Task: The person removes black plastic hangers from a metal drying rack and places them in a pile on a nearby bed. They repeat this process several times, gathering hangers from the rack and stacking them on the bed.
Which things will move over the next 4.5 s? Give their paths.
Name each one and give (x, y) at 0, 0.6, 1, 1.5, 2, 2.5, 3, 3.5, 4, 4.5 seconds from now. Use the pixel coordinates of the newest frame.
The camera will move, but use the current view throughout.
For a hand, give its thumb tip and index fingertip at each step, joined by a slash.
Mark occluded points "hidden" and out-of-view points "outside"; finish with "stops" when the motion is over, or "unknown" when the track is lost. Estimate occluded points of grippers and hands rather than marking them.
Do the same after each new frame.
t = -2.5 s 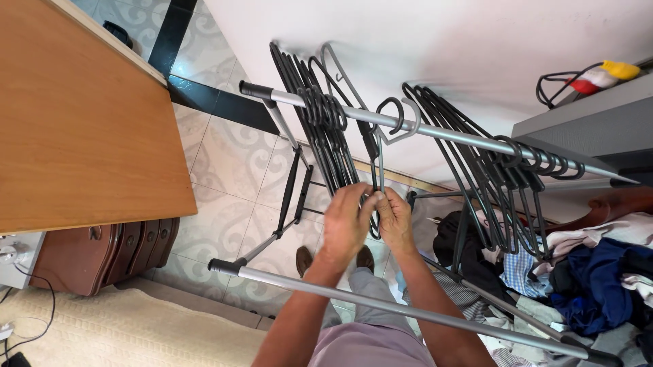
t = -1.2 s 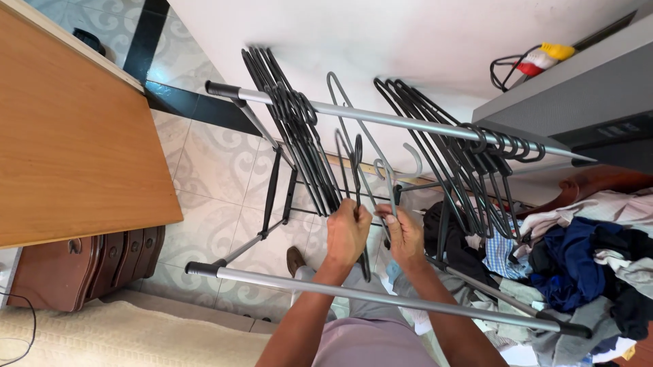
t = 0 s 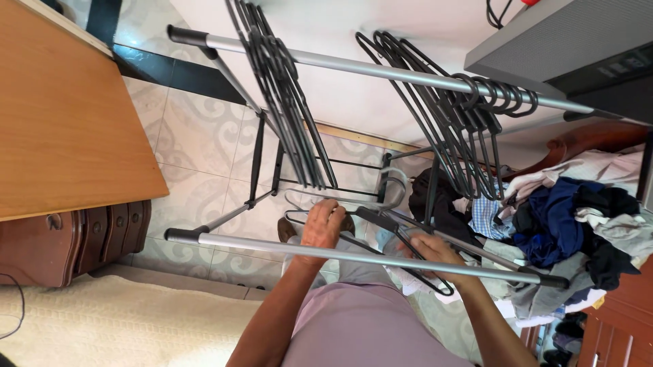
bunch of black and gray hangers: (377, 224) (382, 247) (399, 233) (393, 223) (390, 217) (396, 208) (397, 205) (392, 201) (390, 200) (387, 204)
few black plastic hangers: hidden hidden (295, 101) (271, 85) (306, 100) (336, 106) (320, 131) (298, 111) (286, 103) (284, 103)
left hand: (344, 213)/(343, 209) (371, 236)/(358, 233) (355, 163)/(321, 144) (298, 137)/(289, 135) (324, 154)/(316, 138) (343, 172)/(342, 165) (337, 159)/(336, 157) (300, 121)/(311, 133) (293, 111)/(295, 132) (292, 105)/(294, 131)
right hand: (411, 241)/(400, 255) (399, 260)/(390, 266) (405, 241)/(407, 253) (401, 236)/(406, 248) (396, 229)/(398, 245) (404, 221)/(405, 237) (403, 221)/(403, 235) (403, 219)/(404, 234) (400, 219)/(401, 233) (395, 222)/(397, 236)

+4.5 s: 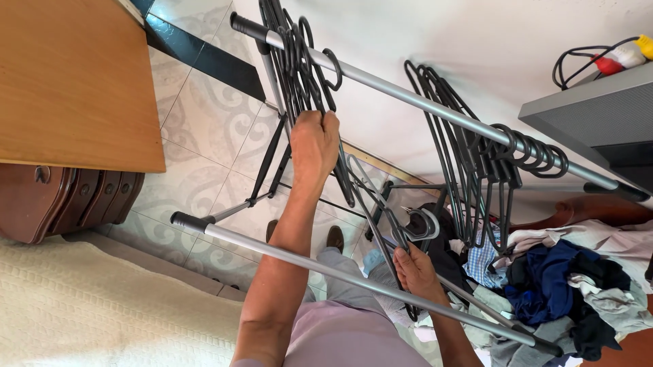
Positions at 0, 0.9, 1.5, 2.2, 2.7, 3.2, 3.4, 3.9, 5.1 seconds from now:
bunch of black and gray hangers: (393, 229) (403, 232) (407, 228) (401, 224) (391, 215) (377, 212) (388, 207) (392, 203) (378, 246)
few black plastic hangers: (326, 110) (355, 145) (358, 176) (346, 170) (347, 206) (366, 207) (348, 197) (328, 279) (351, 244)
left hand: (328, 114)/(324, 139) (374, 157)/(366, 150) (383, 203)/(376, 196) (368, 218)/(361, 208) (359, 261)/(353, 257) (379, 252)/(375, 247) (334, 252)/(334, 245) (292, 286)/(306, 278) (330, 225)/(344, 217)
right hand: (398, 250)/(397, 264) (408, 249)/(406, 263) (409, 251)/(406, 263) (403, 248)/(400, 260) (395, 237)/(388, 247) (368, 233)/(363, 238) (386, 228)/(380, 237) (398, 228)/(394, 231) (388, 256)/(386, 262)

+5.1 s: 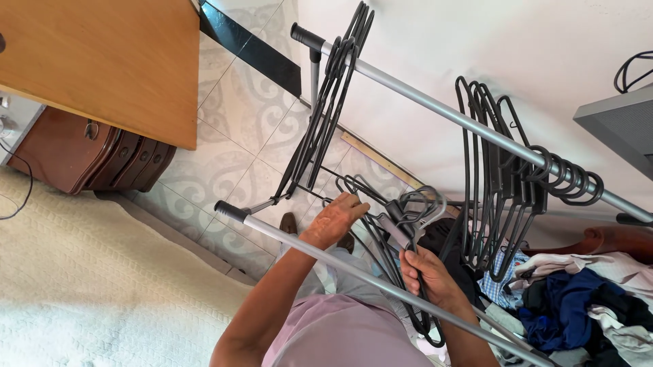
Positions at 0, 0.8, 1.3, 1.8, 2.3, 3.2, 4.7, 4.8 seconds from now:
bunch of black and gray hangers: (396, 243) (389, 242) (388, 242) (398, 229) (405, 212) (404, 187) (398, 188) (398, 188)
pair of black plastic hangers: (329, 107) (335, 89) (348, 97) (390, 120) (393, 107) (401, 183) hidden hidden
black plastic hanger: hidden hidden (337, 93) (337, 93) (337, 93) (337, 93) (362, 112) (365, 104)
black plastic hanger: hidden hidden hidden (347, 99) (347, 99) (347, 99) (364, 117) (364, 110)
left hand: (351, 216)/(367, 210) (305, 149)/(303, 129) (310, 139)/(307, 137) (351, 172)/(346, 172) (357, 184)/(357, 180) (389, 229)/(386, 220) (349, 191)/(342, 192) (352, 190)/(345, 191)
right hand: (405, 253)/(402, 259) (391, 257)/(388, 262) (390, 257)/(386, 262) (398, 248)/(395, 251) (400, 239)/(397, 242) (389, 214)/(386, 200) stops

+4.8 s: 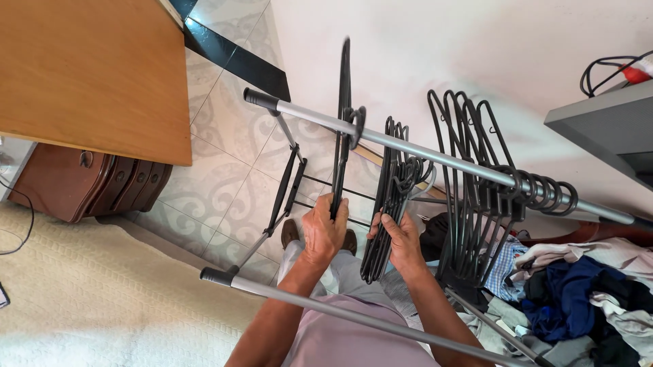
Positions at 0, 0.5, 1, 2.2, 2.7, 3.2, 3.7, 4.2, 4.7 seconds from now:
bunch of black and gray hangers: (392, 194) (391, 192) (391, 190) (397, 196) (395, 199) (371, 248) (380, 244) (382, 242) (376, 241)
black plastic hanger: (341, 131) (358, 151) (373, 153) (313, 197) (332, 272) (341, 247) (354, 249) (356, 244) hidden
black plastic hanger: (345, 131) (364, 152) (381, 151) (376, 159) stops
left hand: (346, 201)/(339, 201) (355, 217)/(348, 212) (354, 216)/(348, 215) (316, 233)/(313, 226) (318, 259)/(316, 261) (335, 213)/(338, 210) (344, 216)/(352, 217) (340, 210)/(349, 208) (335, 205)/(346, 201)
right hand: (384, 216)/(381, 210) (383, 210)/(381, 206) (384, 211)/(381, 207) (388, 214)/(386, 208) (389, 225)/(389, 226) (374, 266)/(372, 261) (396, 266)/(380, 257) (409, 273)/(382, 254) (381, 277)/(377, 264)

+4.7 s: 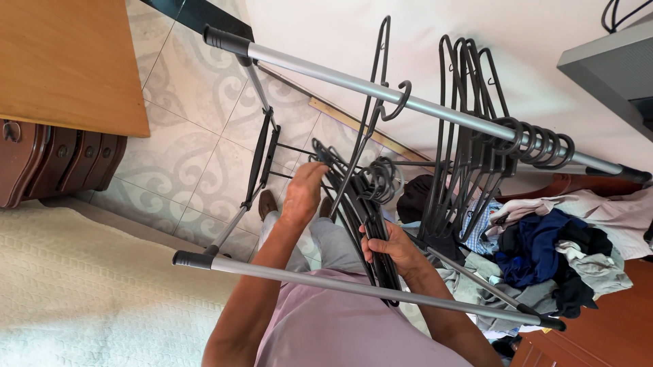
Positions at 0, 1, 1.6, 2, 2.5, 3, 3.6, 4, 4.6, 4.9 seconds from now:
bunch of black and gray hangers: (361, 209) (375, 184) (347, 183) (335, 204) (317, 245) (241, 306) outside outside outside outside
black plastic hanger: (369, 117) (324, 150) (328, 177) hidden hidden hidden hidden hidden hidden hidden
left hand: (316, 173)/(328, 169) (333, 203)/(329, 211) (355, 232)/(341, 219) (363, 243)/(348, 234) (335, 280)/(328, 276) (277, 314)/(279, 310) outside/(261, 359) outside outside outside
right hand: (367, 244)/(362, 231) (362, 222)/(363, 211) (333, 212)/(339, 208) (329, 234)/(331, 230) (317, 260)/(315, 258) (258, 310)/(260, 304) outside outside outside outside

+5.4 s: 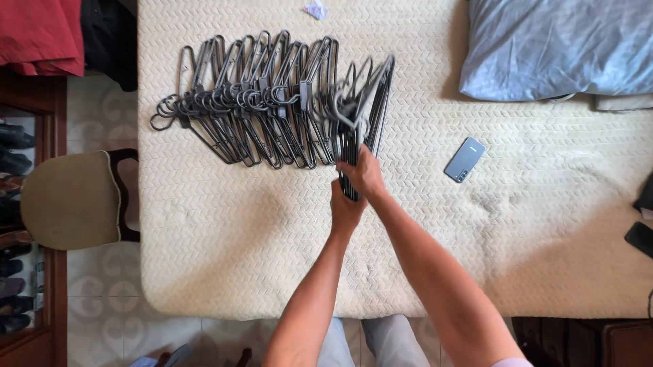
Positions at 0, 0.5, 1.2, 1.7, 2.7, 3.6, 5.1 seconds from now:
bunch of black and gray hangers: (357, 120) (351, 88) (346, 93) (351, 100) (347, 82) (345, 75) (340, 71)
left hand: (370, 194)/(356, 181) (365, 147)/(353, 141) (351, 151)/(338, 144) (334, 162)/(347, 154) (323, 176)/(288, 168) (319, 141)/(287, 120) (254, 130)/(221, 119)
right hand: (338, 164)/(347, 157) (337, 132)/(351, 121) (342, 138)/(345, 116) (340, 168)/(347, 131) (342, 159)/(350, 120) (333, 141)/(338, 106) (339, 132)/(340, 99)

